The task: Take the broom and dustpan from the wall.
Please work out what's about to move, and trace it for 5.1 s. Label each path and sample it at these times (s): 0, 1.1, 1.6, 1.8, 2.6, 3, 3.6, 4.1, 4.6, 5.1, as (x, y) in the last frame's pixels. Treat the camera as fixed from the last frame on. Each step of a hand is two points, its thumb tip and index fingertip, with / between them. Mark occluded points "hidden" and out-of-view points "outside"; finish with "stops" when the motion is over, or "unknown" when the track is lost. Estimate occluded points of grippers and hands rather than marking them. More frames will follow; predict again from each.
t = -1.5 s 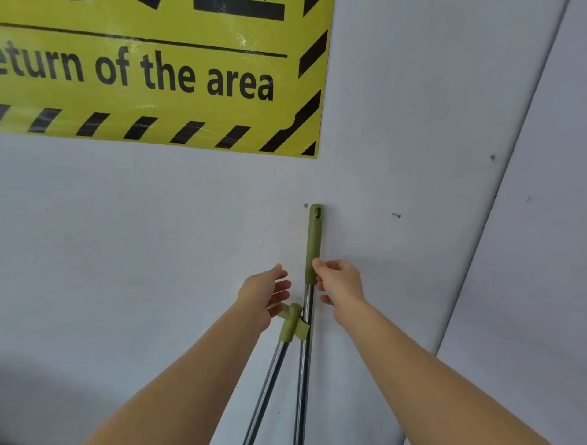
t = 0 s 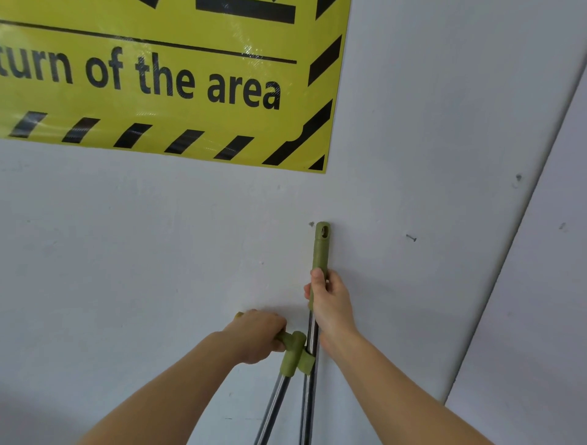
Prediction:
green broom with metal pole: (314, 326) (316, 324) (315, 327) (317, 329) (313, 351) (297, 373) outside outside outside hidden
green long-handled dustpan: (278, 395) (283, 391) (282, 393) (284, 397) (280, 423) outside outside outside outside hidden
left hand: (283, 338)/(274, 337) (289, 333)/(280, 332) (289, 338)/(279, 334) (290, 340)/(280, 337) (284, 360)/(276, 356) (267, 378)/(257, 373) (207, 418)/(193, 418) outside outside unknown
right hand: (317, 268)/(307, 274) (315, 265)/(309, 269) (312, 269)/(309, 274) (314, 272)/(311, 276) (309, 292)/(305, 295) (289, 303)/(286, 309) (227, 338)/(224, 346) (152, 422)/outside outside unknown

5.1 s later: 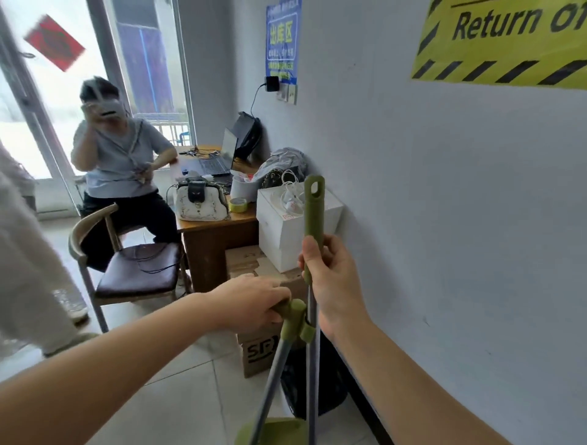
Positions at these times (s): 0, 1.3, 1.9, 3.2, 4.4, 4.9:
green broom with metal pole: (313, 310) outside outside outside outside outside
green long-handled dustpan: (272, 381) outside outside outside outside outside
left hand: (282, 312)/(287, 305) outside outside outside outside outside
right hand: (302, 237)/(301, 240) outside outside outside outside outside

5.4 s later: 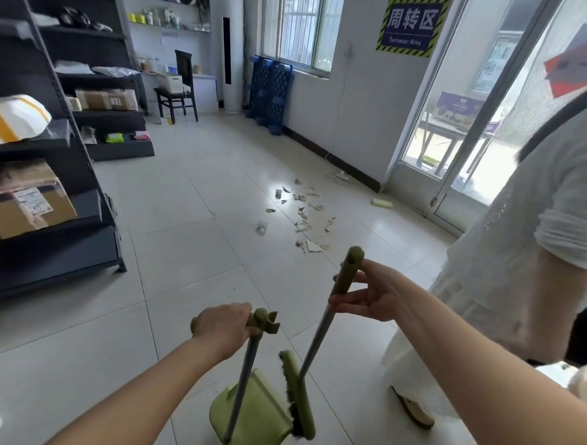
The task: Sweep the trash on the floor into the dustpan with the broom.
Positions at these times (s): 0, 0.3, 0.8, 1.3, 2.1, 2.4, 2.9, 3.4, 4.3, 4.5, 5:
green broom with metal pole: (318, 339) (324, 283) (319, 260) (309, 229) (307, 231) (314, 225) (326, 209) (327, 197) (319, 183) (320, 182) (323, 176)
green long-handled dustpan: (246, 396) (267, 343) (285, 284) (273, 255) (265, 246) (276, 238) (298, 213) (299, 199) (288, 183) (287, 179) (293, 175)
left hand: (263, 323)/(245, 320) (280, 285)/(265, 282) (289, 246)/(277, 244) (281, 220)/(271, 219) (277, 215)/(269, 212) (283, 209)/(275, 207) (298, 193)/(288, 193) (299, 183)/(290, 183) (291, 172)/(283, 171) (290, 168)/(283, 169) (294, 166)/(288, 168)
right hand: (336, 262)/(332, 282) (339, 245)/(336, 254) (328, 256)/(327, 262) (316, 236)/(317, 232) (320, 234)/(320, 233) (326, 230)/(327, 230) (338, 215)/(338, 213) (339, 202)/(338, 201) (328, 184)/(328, 185) (328, 182)/(328, 183) (328, 176)/(328, 176)

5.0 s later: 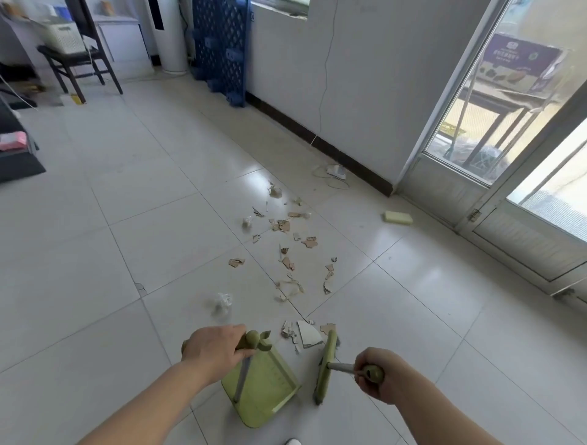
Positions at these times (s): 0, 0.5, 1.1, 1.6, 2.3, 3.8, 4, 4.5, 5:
green broom with metal pole: (341, 367) (331, 323) (312, 296) (297, 274) (279, 253) (191, 262) (182, 264) (212, 250) (228, 230)
green long-handled dustpan: (257, 384) (268, 334) (265, 307) (258, 291) (241, 265) (171, 308) (156, 309) (155, 291) (181, 261)
left hand: (257, 347)/(242, 341) (263, 311)/(248, 309) (261, 288)/(248, 286) (254, 274)/(242, 272) (243, 247)/(229, 245) (155, 273)/(139, 278) (142, 275)/(124, 281) (146, 263)/(129, 269) (179, 242)/(164, 245)
right hand: (358, 376)/(358, 369) (340, 322)/(340, 321) (316, 286)/(319, 283) (301, 272)/(302, 269) (287, 257)/(287, 255) (223, 270)/(220, 267) (216, 266)/(214, 267) (241, 245)/(241, 249) (250, 230)/(249, 233)

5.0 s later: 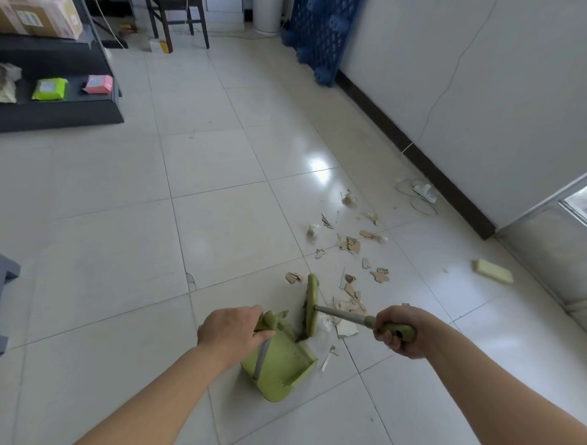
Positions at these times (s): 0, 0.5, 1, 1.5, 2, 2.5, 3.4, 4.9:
green broom with metal pole: (341, 315) (333, 288) (316, 251) (364, 237) (394, 229) (350, 190) (355, 197) (343, 158)
green long-handled dustpan: (275, 362) (278, 336) (277, 290) (320, 265) (348, 253) (308, 221) (304, 207) (306, 173)
left hand: (277, 326)/(254, 323) (274, 303)/(254, 301) (269, 260)/(251, 260) (308, 240)/(293, 240) (337, 231)/(321, 228) (303, 201)/(287, 199) (303, 190)/(289, 186) (311, 154)/(299, 150)
right hand: (377, 332)/(373, 333) (376, 312)/(366, 310) (351, 263)/(349, 264) (400, 245)/(395, 248) (430, 238)/(424, 240) (380, 202)/(375, 205) (380, 206)/(377, 209) (366, 170)/(365, 169)

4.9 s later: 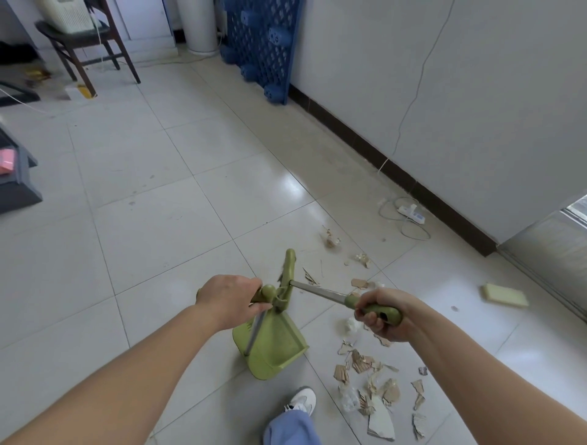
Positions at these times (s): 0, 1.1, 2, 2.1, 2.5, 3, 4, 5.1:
green broom with metal pole: (320, 292) (366, 249) (341, 214) (334, 204) (319, 177) (326, 178) (360, 226) (392, 185)
green long-handled dustpan: (268, 339) (305, 265) (287, 228) (283, 217) (278, 184) (284, 183) (303, 209) (344, 177)
left hand: (271, 298)/(250, 296) (303, 237)/(287, 232) (299, 202)/(287, 195) (296, 192)/(283, 185) (285, 165)/(271, 160) (286, 158)/(273, 155) (314, 193)/(304, 185) (343, 161)/(333, 154)
right hand: (358, 311)/(356, 311) (402, 264)/(400, 266) (367, 229)/(366, 231) (358, 219)/(357, 221) (336, 192)/(336, 192) (339, 190)/(339, 189) (378, 244)/(375, 246) (400, 198)/(399, 198)

